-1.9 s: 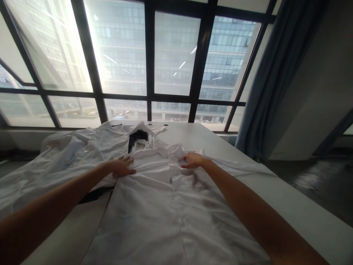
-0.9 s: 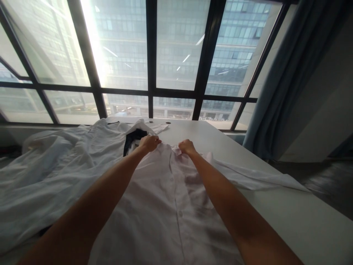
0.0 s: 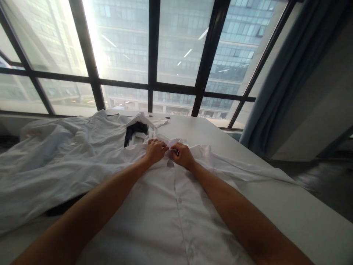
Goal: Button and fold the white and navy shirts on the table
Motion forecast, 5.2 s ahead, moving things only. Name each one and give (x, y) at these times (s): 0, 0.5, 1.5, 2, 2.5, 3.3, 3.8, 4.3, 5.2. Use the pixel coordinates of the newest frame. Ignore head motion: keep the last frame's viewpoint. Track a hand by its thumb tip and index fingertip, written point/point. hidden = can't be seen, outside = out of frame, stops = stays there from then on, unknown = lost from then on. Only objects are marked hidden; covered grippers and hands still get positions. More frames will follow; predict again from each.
white button-up shirt: (175, 197) (175, 198) (175, 199) (175, 199) (175, 199) (174, 199) (174, 198) (174, 196) (174, 186)
left hand: (168, 147)/(167, 148) (168, 146)/(168, 149) (169, 146)/(169, 148) (170, 149)/(170, 150) (171, 149)/(170, 149) (171, 150)/(169, 149) (161, 140)/(165, 139) (158, 144)/(157, 137) (164, 148)/(160, 146)
right hand: (173, 152)/(169, 150) (172, 153)/(167, 152) (171, 150)/(169, 148) (174, 150)/(171, 150) (174, 149)/(171, 150) (174, 150)/(172, 149) (182, 145)/(178, 139) (180, 146)/(178, 140) (177, 140)/(176, 139)

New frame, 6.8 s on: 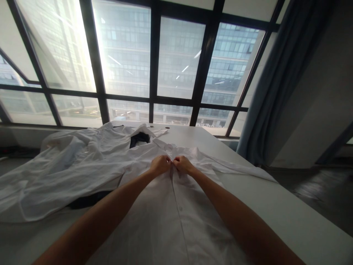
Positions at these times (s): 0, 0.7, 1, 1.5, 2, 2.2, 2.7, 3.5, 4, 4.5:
white button-up shirt: (174, 196) (175, 199) (175, 198) (174, 198) (175, 204) stops
left hand: (170, 162)/(169, 162) (169, 163)/(170, 165) (170, 164)/(171, 167) (171, 164)/(171, 168) (173, 164)/(172, 170) (173, 164)/(172, 168) (173, 163)/(171, 169) (170, 164)/(170, 169) (170, 165)/(170, 166) (174, 176)/(171, 164)
right hand: (175, 162)/(174, 166) (174, 166)/(172, 167) (174, 167)/(172, 168) (175, 163)/(173, 165) (175, 165)/(173, 166) (174, 165)/(174, 165) (173, 166)/(173, 167) (172, 166)/(172, 168) (173, 166)/(173, 169) (174, 173)/(179, 164)

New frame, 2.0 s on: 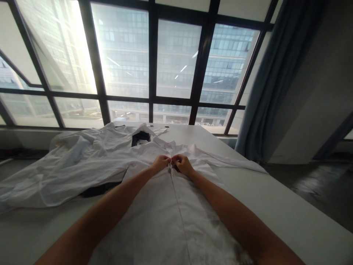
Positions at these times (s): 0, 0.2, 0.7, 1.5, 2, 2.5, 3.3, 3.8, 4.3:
white button-up shirt: (174, 194) (174, 192) (174, 190) (173, 192) (174, 191) (174, 193) (169, 179) (171, 189) (171, 197)
left hand: (172, 159)/(171, 164) (172, 159)/(171, 163) (172, 158)/(170, 164) (169, 159)/(170, 164) (169, 160)/(170, 161) (173, 170)/(170, 160) (157, 151)/(157, 146) (168, 174)/(166, 162) (168, 194)/(167, 178)
right hand: (174, 160)/(172, 161) (173, 160)/(173, 160) (172, 161)/(172, 162) (171, 161)/(172, 163) (172, 161)/(172, 164) (173, 167)/(178, 159) (171, 148)/(174, 144) (174, 163)/(177, 156) (183, 175)/(187, 165)

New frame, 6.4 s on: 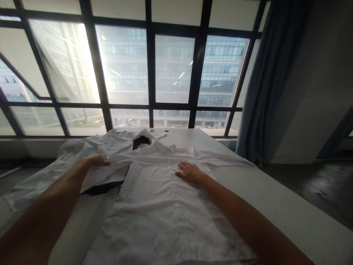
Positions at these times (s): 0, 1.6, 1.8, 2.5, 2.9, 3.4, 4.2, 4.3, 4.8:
white button-up shirt: (168, 190) (170, 197) (172, 203) (171, 201) (170, 201) (170, 202) (171, 194) (171, 193) (174, 194)
right hand: (176, 172)/(178, 166) (178, 176)/(177, 175) (179, 170)/(179, 177) (184, 220)/(190, 212) (175, 193)/(189, 199) (200, 195)/(191, 185) (192, 199)/(192, 195) (193, 201)/(191, 196) (201, 208)/(199, 199)

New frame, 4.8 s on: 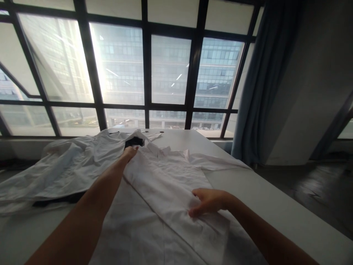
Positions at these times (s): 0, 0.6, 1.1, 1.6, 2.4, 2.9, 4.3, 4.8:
white button-up shirt: (163, 200) (160, 203) (152, 203) (150, 194) (165, 201) (164, 203) (160, 205) (160, 206)
right hand: (190, 217)/(190, 205) (188, 211)/(196, 211) (133, 167)/(136, 165) (130, 157)/(134, 153) (219, 163)/(221, 160) (191, 143)/(197, 140) (193, 174)/(188, 168) (192, 174)/(188, 170)

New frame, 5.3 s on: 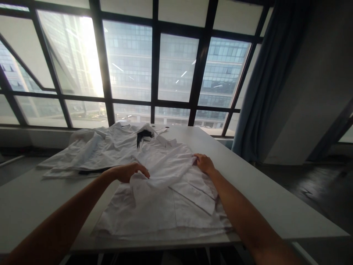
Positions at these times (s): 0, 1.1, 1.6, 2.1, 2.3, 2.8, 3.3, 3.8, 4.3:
white button-up shirt: (169, 182) (168, 181) (169, 181) (169, 183) (168, 180) (167, 178) (167, 177) (168, 178) (167, 172)
left hand: (144, 185)/(149, 181) (146, 174)/(145, 163) (152, 184)/(156, 170) (153, 184)/(157, 172) (157, 158)/(156, 156) (154, 153)/(152, 149) (158, 151)/(157, 147) (164, 153)/(163, 155) (159, 137)/(157, 139)
right hand: (197, 159)/(194, 156) (194, 160)/(196, 156) (196, 160)/(195, 157) (193, 160)/(190, 156) (183, 152)/(184, 147) (177, 151)/(182, 147) (174, 150)/(178, 144) (176, 144)/(180, 146) (174, 139)/(175, 141)

